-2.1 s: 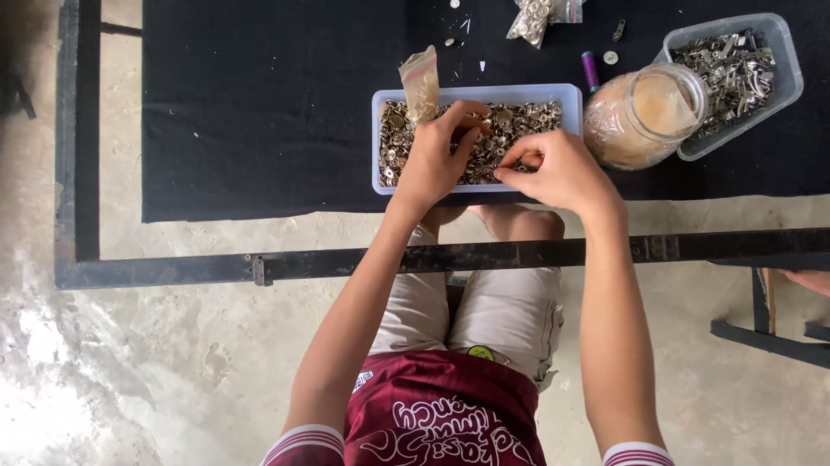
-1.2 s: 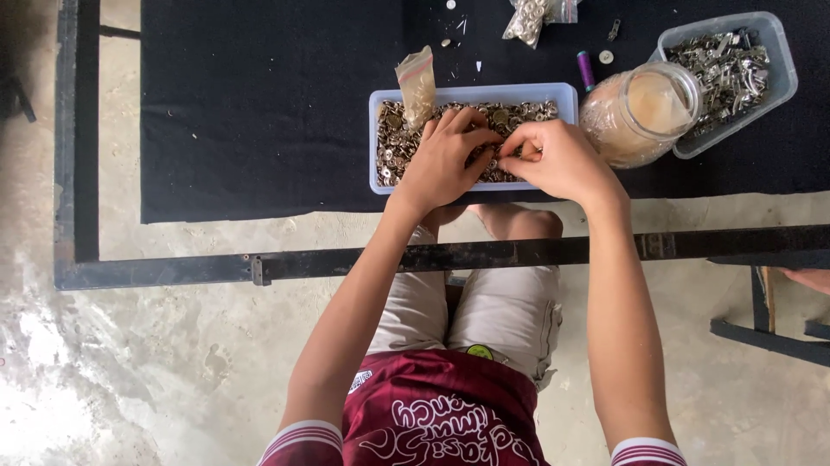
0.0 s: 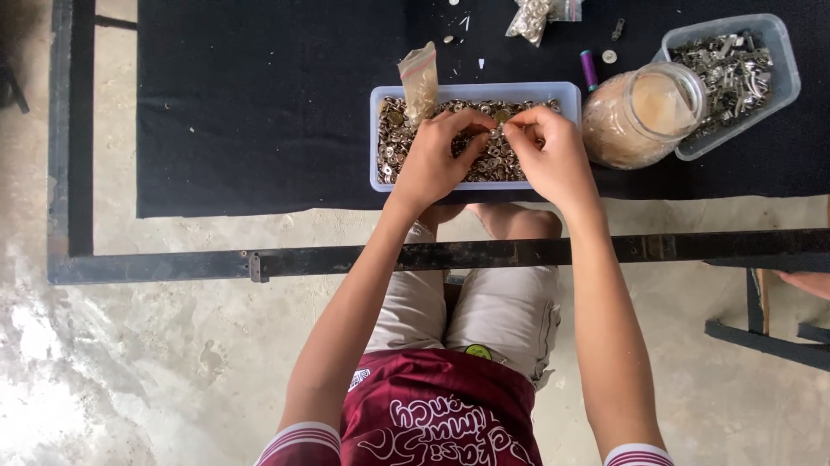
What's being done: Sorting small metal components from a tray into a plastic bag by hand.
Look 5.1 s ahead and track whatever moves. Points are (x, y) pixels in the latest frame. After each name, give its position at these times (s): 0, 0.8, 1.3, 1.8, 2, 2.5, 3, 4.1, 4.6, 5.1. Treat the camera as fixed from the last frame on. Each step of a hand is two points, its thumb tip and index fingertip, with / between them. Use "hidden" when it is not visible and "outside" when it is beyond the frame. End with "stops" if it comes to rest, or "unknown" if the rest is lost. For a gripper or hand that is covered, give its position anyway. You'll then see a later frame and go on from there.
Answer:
small clear zip bag of metal parts: (419, 82) (419, 82) (419, 82) (419, 82) (419, 82) (419, 82) (419, 82) (419, 82) (437, 90) (471, 120)
small round metal snap: hidden hidden hidden hidden (496, 137) (490, 133) (492, 136) (502, 125) (505, 118) (500, 109)
left hand: (484, 133)/(498, 124) (479, 136)/(483, 127) (483, 138)/(485, 130) (487, 143)/(498, 122) (483, 146)/(495, 133) (485, 131)/(486, 124) (484, 135)/(492, 125) (495, 125)/(465, 95) (442, 98)/(429, 63) (496, 130)/(477, 108)
right hand: (506, 130)/(505, 128) (506, 156)/(500, 139) (496, 143)/(499, 139) (500, 144)/(501, 139) (499, 146)/(500, 137) (509, 141)/(494, 131) (501, 143)/(494, 136) (520, 133)/(500, 120) (521, 130)/(503, 110) (514, 120)/(498, 96)

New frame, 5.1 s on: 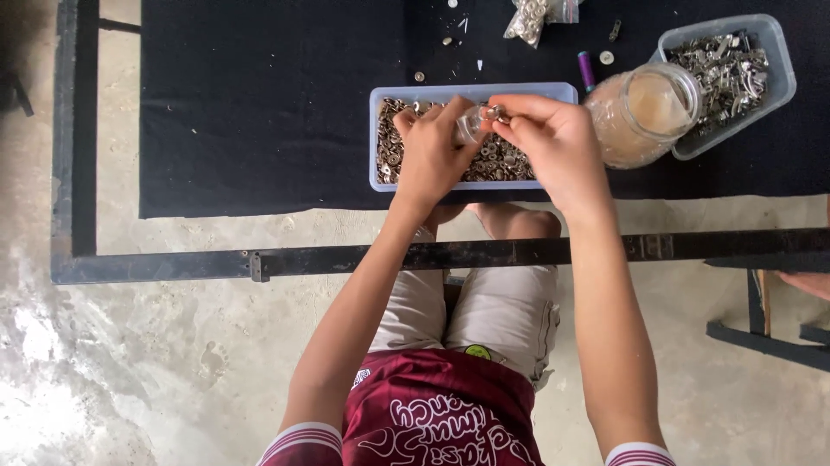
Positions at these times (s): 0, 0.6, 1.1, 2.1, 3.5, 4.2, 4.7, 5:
small clear zip bag of metal parts: (468, 124) (462, 115) (534, 78) (534, 100) (517, 111) (523, 90) stops
left hand: (493, 134)/(475, 113) (483, 127)/(471, 100) (494, 130)/(463, 105) (494, 141)/(478, 106) (467, 132)/(483, 105) (483, 140)/(483, 131) (470, 128)/(482, 113) (462, 137)/(483, 111)
right hand: (511, 124)/(495, 101) (470, 128)/(473, 114) (547, 84)/(551, 74) (537, 117)/(545, 101) (525, 118)/(544, 106) (502, 132)/(504, 122) (487, 146)/(492, 137) (502, 140)/(498, 135)

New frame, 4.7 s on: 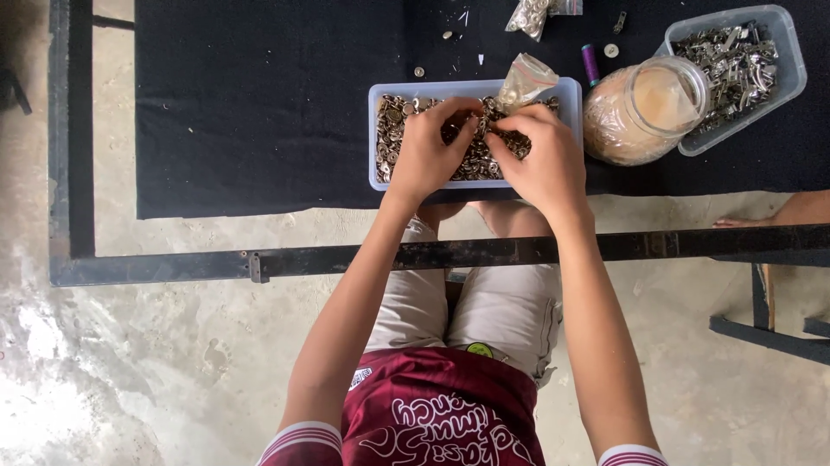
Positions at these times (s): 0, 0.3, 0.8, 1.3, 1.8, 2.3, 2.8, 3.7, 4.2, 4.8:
small round metal snap: hidden hidden hidden hidden hidden (513, 138) (520, 132) (512, 133) (515, 168) (504, 150)
left hand: (471, 122)/(484, 106) (464, 131)/(485, 105) (471, 127)/(480, 112) (479, 143)/(494, 128) (485, 132)/(488, 128) (493, 162)/(497, 145) (492, 149)/(497, 140) (497, 135)/(504, 122) (492, 164)/(497, 156) (491, 147)/(494, 143)
right hand: (489, 140)/(494, 131) (504, 135)/(501, 129) (515, 133)/(501, 123) (502, 153)/(501, 133) (508, 143)/(506, 138) (523, 135)/(519, 128) (527, 128)/(515, 118) (519, 134)/(513, 124) (537, 168)/(521, 161) (512, 160)/(509, 150)

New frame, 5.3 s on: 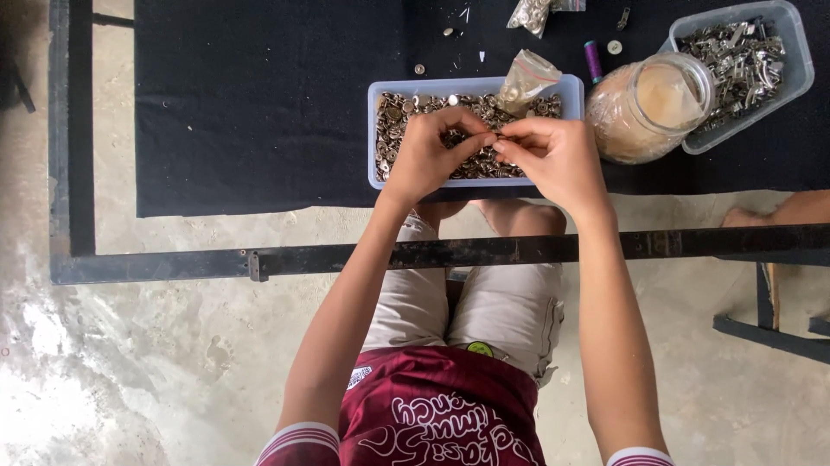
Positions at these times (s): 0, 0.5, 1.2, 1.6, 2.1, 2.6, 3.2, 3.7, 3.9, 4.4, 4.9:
small round metal snap: (498, 135) (545, 94) (565, 80) hidden hidden hidden hidden hidden hidden hidden hidden
left hand: (489, 143)/(489, 136) (484, 113)/(487, 72) (538, 96)/(538, 58) (537, 93)/(534, 56) (547, 90)/(531, 39) (476, 137)/(464, 120) (451, 124)/(461, 124) (445, 133)/(458, 129) (440, 142)/(463, 123) (429, 131)/(442, 107) (444, 141)/(464, 120)
right hand: (499, 147)/(497, 134) (544, 107)/(547, 88) (561, 89)/(564, 75) (553, 89)/(541, 62) (557, 71)/(554, 49) (496, 142)/(495, 124) (506, 141)/(489, 133) (515, 142)/(496, 134) (509, 144)/(492, 135) (504, 145)/(490, 135) (502, 144)/(490, 136)

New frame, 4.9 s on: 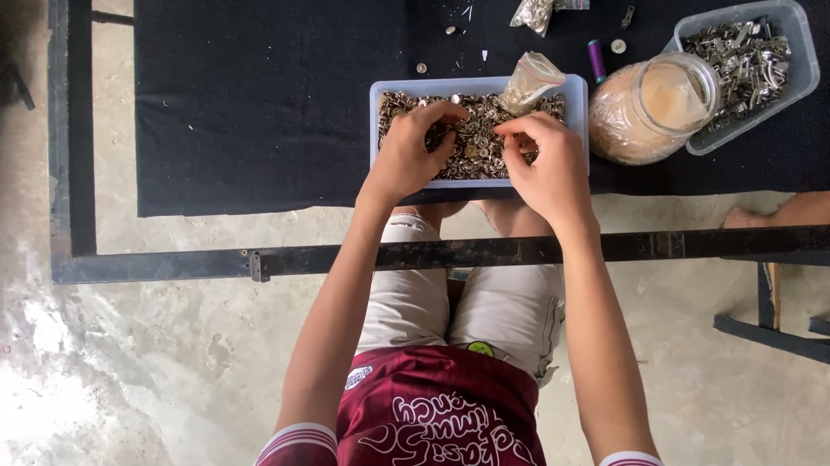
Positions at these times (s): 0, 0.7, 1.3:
left hand: (448, 138)/(469, 116) (457, 118)/(463, 118) (459, 126)/(473, 116)
right hand: (507, 141)/(495, 133) (492, 150)/(485, 133) (488, 148)/(482, 133)

